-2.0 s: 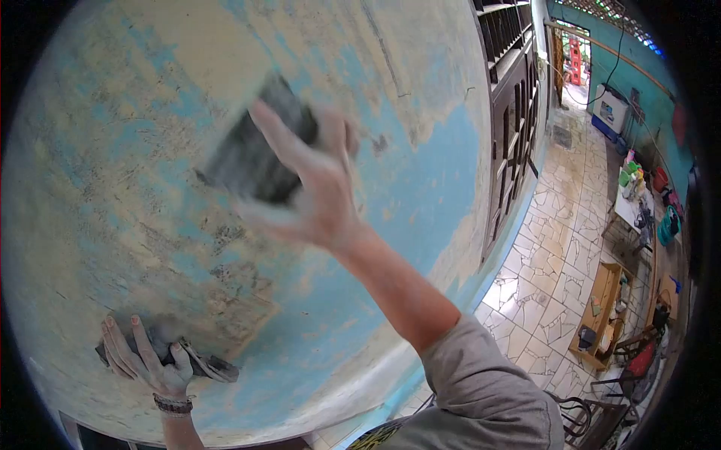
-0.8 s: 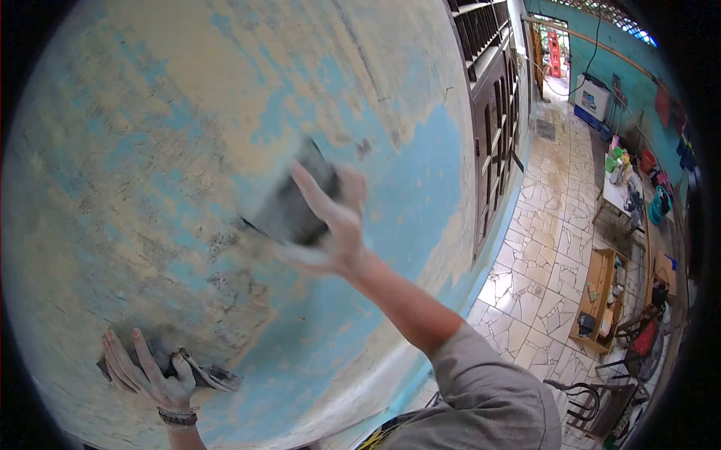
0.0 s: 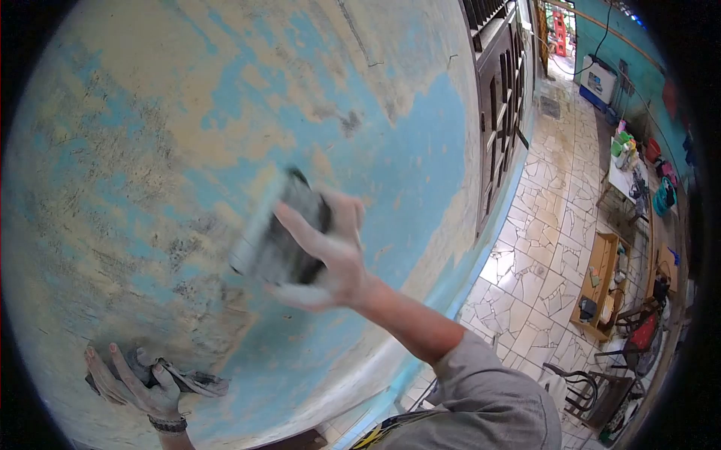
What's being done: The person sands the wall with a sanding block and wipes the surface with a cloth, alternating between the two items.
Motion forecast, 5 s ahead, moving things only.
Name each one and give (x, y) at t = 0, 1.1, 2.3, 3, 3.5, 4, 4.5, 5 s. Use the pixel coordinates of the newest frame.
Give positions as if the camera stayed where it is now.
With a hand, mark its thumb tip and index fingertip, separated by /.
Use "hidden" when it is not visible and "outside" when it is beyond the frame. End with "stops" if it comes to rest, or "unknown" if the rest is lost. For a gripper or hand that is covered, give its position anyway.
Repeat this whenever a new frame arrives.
gray ribbed sanding block: (279, 229) (291, 233) (241, 167) (212, 65) (252, 44) (299, 89) (342, 128) (363, 152)
dark gray cloth: (158, 373) (153, 371) (144, 380) (149, 381) (145, 371) (154, 366) (153, 353) (155, 359)
left hand: (152, 365)/(106, 341) (151, 367)/(106, 342) (145, 370)/(103, 344) (145, 369)/(103, 345) (150, 366)/(103, 343) (151, 359)/(102, 340) (145, 344)/(97, 334) (145, 348)/(100, 338)
right hand: (283, 283)/(281, 213) (283, 274)/(278, 200) (234, 222)/(222, 111) (217, 162)/(229, 40) (257, 132)/(280, 22) (295, 158)/(310, 55) (319, 180)/(334, 87) (341, 192)/(364, 110)

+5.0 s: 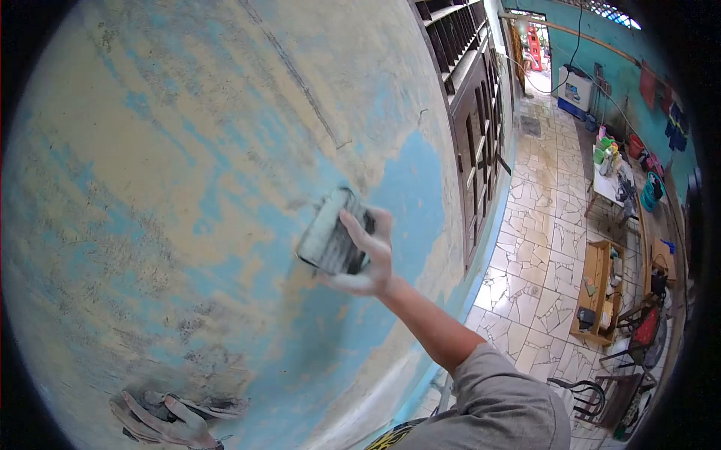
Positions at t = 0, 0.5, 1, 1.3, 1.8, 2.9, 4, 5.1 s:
gray ribbed sanding block: (335, 234) (354, 251) (341, 226) (333, 264) (361, 250) (290, 186) (222, 98) (240, 62)
right hand: (318, 268)/(333, 197) (334, 285)/(355, 219) (327, 269)/(341, 197) (326, 294)/(334, 240) (336, 272)/(361, 223) (286, 231)/(299, 165) (206, 141)/(218, 64) (225, 114)/(251, 39)

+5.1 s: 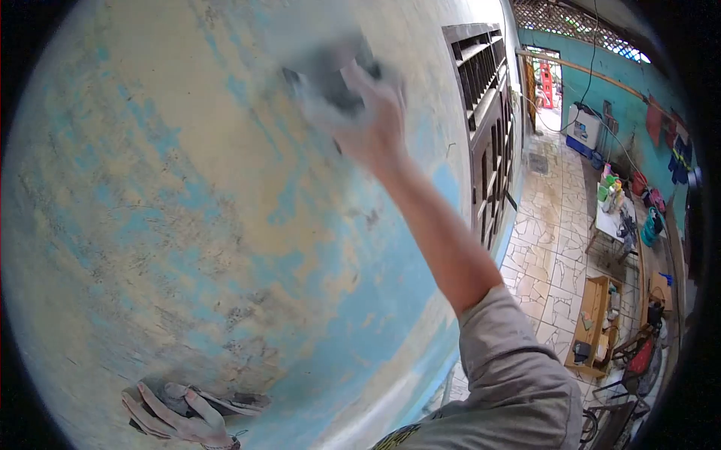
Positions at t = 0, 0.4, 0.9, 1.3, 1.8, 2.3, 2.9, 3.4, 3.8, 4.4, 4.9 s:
gray ribbed sanding block: (332, 79) (349, 88) (387, 133) (360, 119) (365, 165) (363, 172) (301, 107) (332, 201) (314, 205) (356, 313) (357, 324)
right hand: (311, 121)/(345, 61) (333, 138)/(361, 80) (372, 171)/(400, 127) (342, 166)/(369, 112) (335, 187)/(366, 132) (330, 193)/(364, 138) (291, 161)/(318, 94) (315, 244)/(337, 193) (306, 260)/(326, 209) (334, 325)/(351, 295) (338, 339)/(354, 310)

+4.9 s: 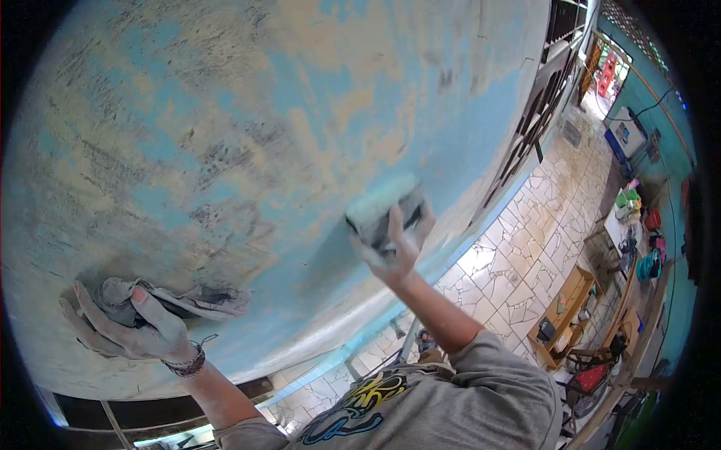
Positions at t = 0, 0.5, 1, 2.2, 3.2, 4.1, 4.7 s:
gray ribbed sanding block: (385, 214) (397, 190) (405, 164) (409, 146) (414, 211) (402, 175) (438, 166)
dark gray cloth: (146, 301) (161, 304) (163, 301) (172, 301) (170, 303) (169, 302) (228, 281)
left hand: (136, 289)/(75, 282) (146, 292)/(82, 279) (138, 282)/(79, 279) (137, 282)/(80, 281) (140, 285)/(82, 281) (144, 283)/(84, 278) (204, 268)/(139, 261)
right hand: (353, 228)/(389, 192) (361, 215)/(400, 173) (377, 209)/(411, 170) (384, 201)/(412, 154) (382, 227)/(417, 199) (364, 205)/(399, 168) (415, 200)/(445, 168)

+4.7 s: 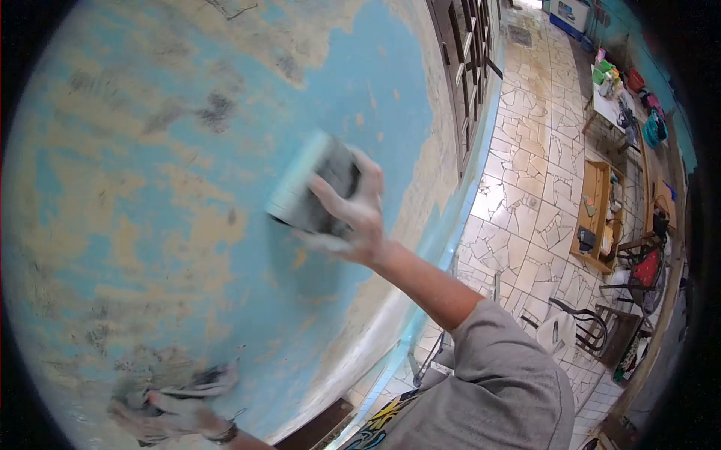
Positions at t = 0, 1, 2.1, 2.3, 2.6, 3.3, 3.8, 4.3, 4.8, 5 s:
gray ribbed sanding block: (314, 186) (336, 138) (278, 194) (253, 168) (331, 186) (392, 207) (441, 256) (489, 275) (544, 284) (550, 274)
dark gray cloth: (171, 393) (194, 363) (189, 372) (188, 372) (190, 373) (189, 377) (184, 386) hidden (201, 317) hidden
left hand: (147, 392)/(111, 401) (183, 355)/(136, 372) (186, 361)/(140, 374) (187, 362)/(139, 375) (186, 365)/(141, 374) (183, 370)/(140, 378) (178, 384)/(159, 404) unknown
right hand: (312, 237)/(317, 189) (308, 182)/(320, 124) (269, 240)/(271, 189) (249, 225)/(250, 155) (302, 228)/(322, 170) (371, 234)/(397, 191) (429, 257)/(445, 227) (482, 271)/(492, 244) (542, 276)/(553, 256) (549, 268)/(560, 248)

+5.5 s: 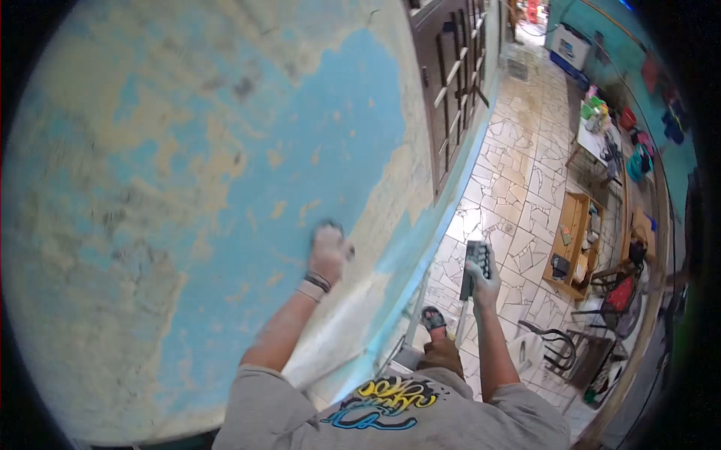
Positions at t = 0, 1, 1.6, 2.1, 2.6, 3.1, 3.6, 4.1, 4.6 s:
gray ribbed sanding block: (474, 269) (386, 269) (439, 272) (332, 236) (288, 337) (335, 335) (338, 343) (344, 354) (335, 355)
dark gray cloth: (330, 234) (138, 250) (266, 183) (236, 294) (279, 344) (325, 349) (335, 352) (331, 361) (321, 377)
left hand: (340, 242)/(340, 231) (163, 268)/(148, 251) (278, 219)/(277, 198) (259, 306)/(253, 297) (279, 353)/(274, 347) (318, 348)/(318, 345) (322, 355)/(320, 347) (321, 363)/(316, 357) (307, 381)/(308, 378)
right hand: (467, 260)/(482, 241) (377, 272)/(403, 220) (432, 271)/(458, 230) (325, 239)/(341, 193) (301, 356)/(286, 333) (337, 348)/(328, 330) (338, 350)/(333, 333) (338, 363)/(332, 341) (337, 346)/(322, 348)

